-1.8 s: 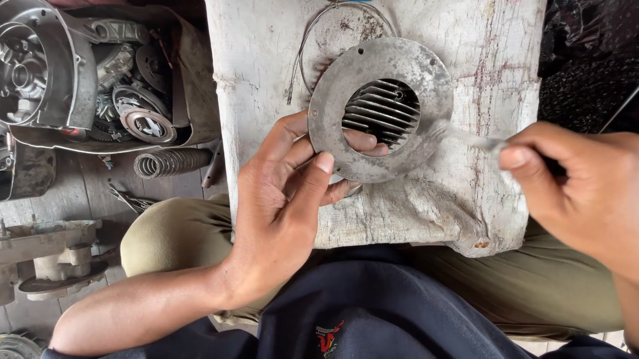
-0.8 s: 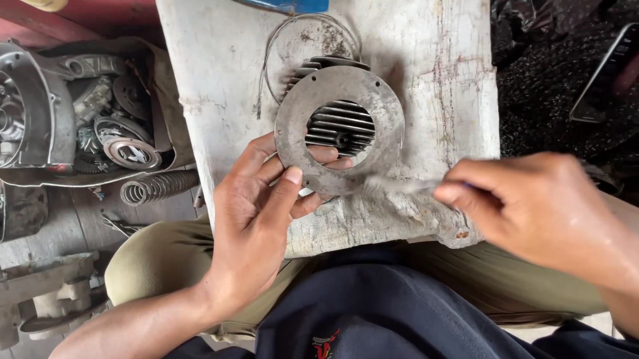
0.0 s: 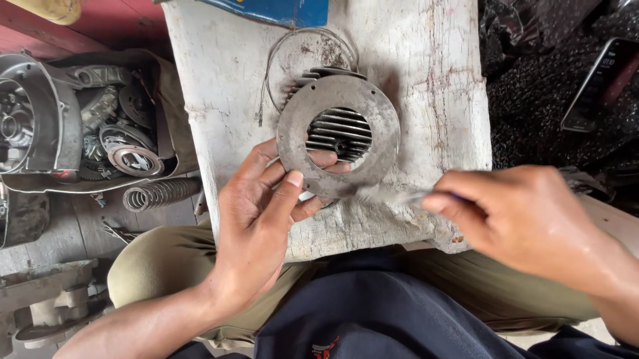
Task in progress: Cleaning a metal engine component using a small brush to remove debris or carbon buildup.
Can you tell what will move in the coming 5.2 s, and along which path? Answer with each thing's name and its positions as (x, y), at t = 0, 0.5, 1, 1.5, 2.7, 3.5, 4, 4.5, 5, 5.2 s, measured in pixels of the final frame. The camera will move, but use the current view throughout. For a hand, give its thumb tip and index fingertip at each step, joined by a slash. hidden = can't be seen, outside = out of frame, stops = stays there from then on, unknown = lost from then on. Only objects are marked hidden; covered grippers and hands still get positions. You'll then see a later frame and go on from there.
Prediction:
blue and clear toothbrush: (424, 197) (424, 194) (437, 183) (455, 153) (422, 201) (422, 202) (426, 193) (439, 181) (454, 154) (438, 180)
right hand: (429, 208)/(441, 207) (431, 205)/(435, 202) (441, 189)/(446, 192) (463, 165)/(473, 170) (428, 208)/(439, 209) (425, 209)/(442, 214) (432, 198)/(443, 206) (447, 184)/(444, 193) (459, 164)/(466, 175) (443, 185)/(444, 193)

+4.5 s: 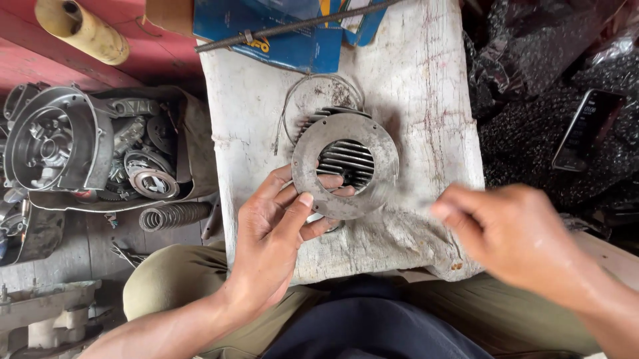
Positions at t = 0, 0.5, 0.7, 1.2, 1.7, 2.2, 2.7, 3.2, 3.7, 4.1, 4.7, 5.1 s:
flat gray metal ring plate: (345, 167) (346, 168) (348, 169) (347, 168) (345, 167) (347, 169) (348, 169) (365, 187) (382, 212) (386, 230) (378, 214) (377, 218)
blue and clear toothbrush: (435, 208) (448, 184) (435, 207) (417, 218) (422, 216) (439, 197) (446, 178) (412, 220) (415, 211) (413, 209) (417, 189) (402, 215)
left hand: (309, 192)/(322, 170) (309, 193)/(324, 173) (311, 195)/(327, 175) (311, 192)/(330, 173) (309, 191)/(328, 172) (312, 191)/(330, 174) (311, 193)/(330, 175) (328, 202)/(346, 183) (345, 227)/(360, 199) (349, 233)/(363, 239) (342, 222)/(359, 211) (341, 225)/(361, 205)
right hand: (442, 211)/(440, 219) (452, 193)/(459, 204) (439, 212)/(441, 220) (421, 227)/(429, 228) (423, 221)/(437, 237) (445, 199)/(441, 208) (450, 188)/(465, 200) (419, 227)/(423, 233) (419, 221)/(426, 226) (416, 218)/(413, 217) (412, 206)/(417, 210) (401, 220)/(413, 224)

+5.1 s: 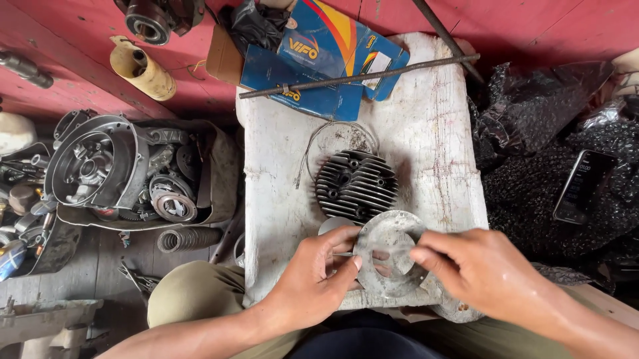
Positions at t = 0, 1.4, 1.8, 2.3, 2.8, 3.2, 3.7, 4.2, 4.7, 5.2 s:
flat gray metal ring plate: (393, 253) (395, 251) (393, 248) (394, 249) (395, 249) (396, 247) (395, 250) (398, 250) (397, 249) (391, 240)
blue and clear toothbrush: (414, 252) (438, 227) (415, 261) (416, 264) (421, 254) (433, 238) (429, 248) (424, 258) (422, 256) (419, 257)
right hand: (414, 258)/(425, 262) (442, 234)/(449, 240) (418, 269)/(432, 272) (415, 270)/(437, 274) (421, 261)/(436, 268) (433, 246)/(442, 251) (430, 255)/(443, 265) (423, 264)/(450, 273) (425, 264)/(436, 265) (427, 263)/(431, 263)

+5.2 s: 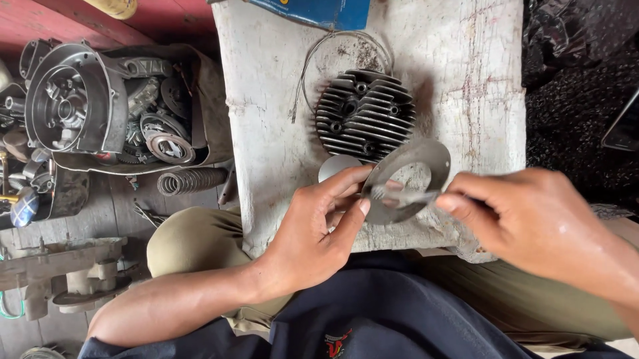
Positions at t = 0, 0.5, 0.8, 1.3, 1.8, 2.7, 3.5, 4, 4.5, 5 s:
flat gray metal ring plate: (405, 182) (394, 151) (387, 143) (371, 131) (369, 129) (376, 142) (350, 179) (361, 187) (353, 181) (324, 155)
blue and clear toothbrush: (437, 197) (429, 206) (447, 190) (440, 204) (432, 226) (516, 145) (477, 175) (465, 169) (453, 165) (435, 173)
left hand: (368, 201)/(385, 172) (361, 193)/(375, 142) (356, 196)/(354, 142) (364, 205)/(341, 138) (356, 204)/(345, 151) (351, 195)/(341, 144) (314, 155)/(327, 176) (322, 165)/(359, 168) (312, 163)/(348, 167) (269, 138)/(294, 148)
right hand: (447, 205)/(451, 204) (443, 212)/(450, 246) (449, 204)/(451, 186) (450, 213)/(433, 183) (439, 232)/(421, 204) (518, 178)/(494, 138) (475, 189)/(476, 163) (485, 179)/(460, 146) (479, 169)/(451, 145) (456, 190)/(436, 160)

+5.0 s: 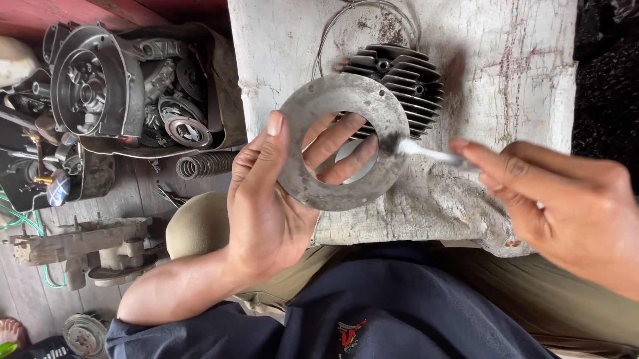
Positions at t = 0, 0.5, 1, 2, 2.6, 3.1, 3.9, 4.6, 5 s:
flat gray metal ring plate: (339, 143) (337, 142) (370, 158) (319, 140) (295, 138) (338, 145) (340, 146) stops
blue and clear toothbrush: (464, 162) (430, 188) (395, 188) (439, 173) (535, 127) (520, 138) (511, 150) (492, 196) (484, 203)
left hand: (279, 124)/(306, 135) (276, 128)/(296, 150) (310, 146)/(354, 122) (250, 119)/(276, 139) (211, 134)/(256, 133) (271, 127)/(313, 117) (274, 129)/(316, 108) (274, 130)/(299, 149) (277, 131)/(309, 130)
right hand: (488, 181)/(467, 146) (465, 197)/(425, 179) (442, 190)/(387, 174) (467, 191)/(436, 161) (541, 140)/(526, 122) (539, 151)/(480, 159) (531, 165)/(494, 175) (509, 191)/(494, 193) (504, 195)/(475, 169)

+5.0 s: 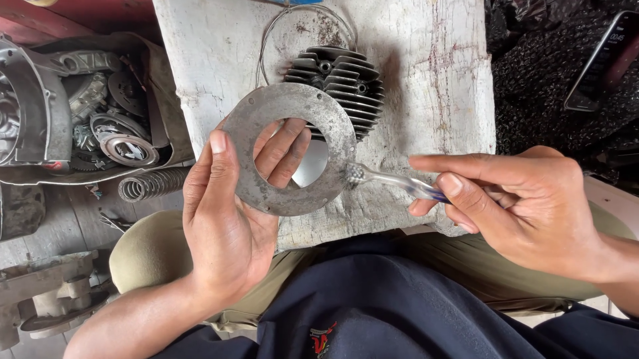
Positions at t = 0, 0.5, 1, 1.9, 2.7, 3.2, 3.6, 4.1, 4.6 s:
flat gray metal ring plate: (290, 150) (291, 150) (291, 149) (291, 148) (298, 158) (302, 158) (306, 161) (326, 179) (313, 170)
blue and clear toothbrush: (427, 190) (435, 206) (476, 198) (485, 201) (400, 201) (416, 174) (399, 203) (423, 144) (368, 195)
left hand: (218, 140)/(252, 136) (219, 141)/(241, 160) (218, 138)/(252, 146) (220, 139)/(263, 124) (232, 144)/(269, 143) (235, 141)/(281, 133) (241, 140)/(287, 128) (277, 162)/(317, 136) (265, 149)/(304, 152)
right hand: (443, 181)/(417, 159) (448, 200)/(422, 169) (480, 196)/(423, 189) (489, 194)/(438, 205) (413, 212)/(403, 195) (422, 181)/(417, 169) (407, 217)/(399, 194) (426, 144)/(423, 134) (376, 204)/(366, 186)

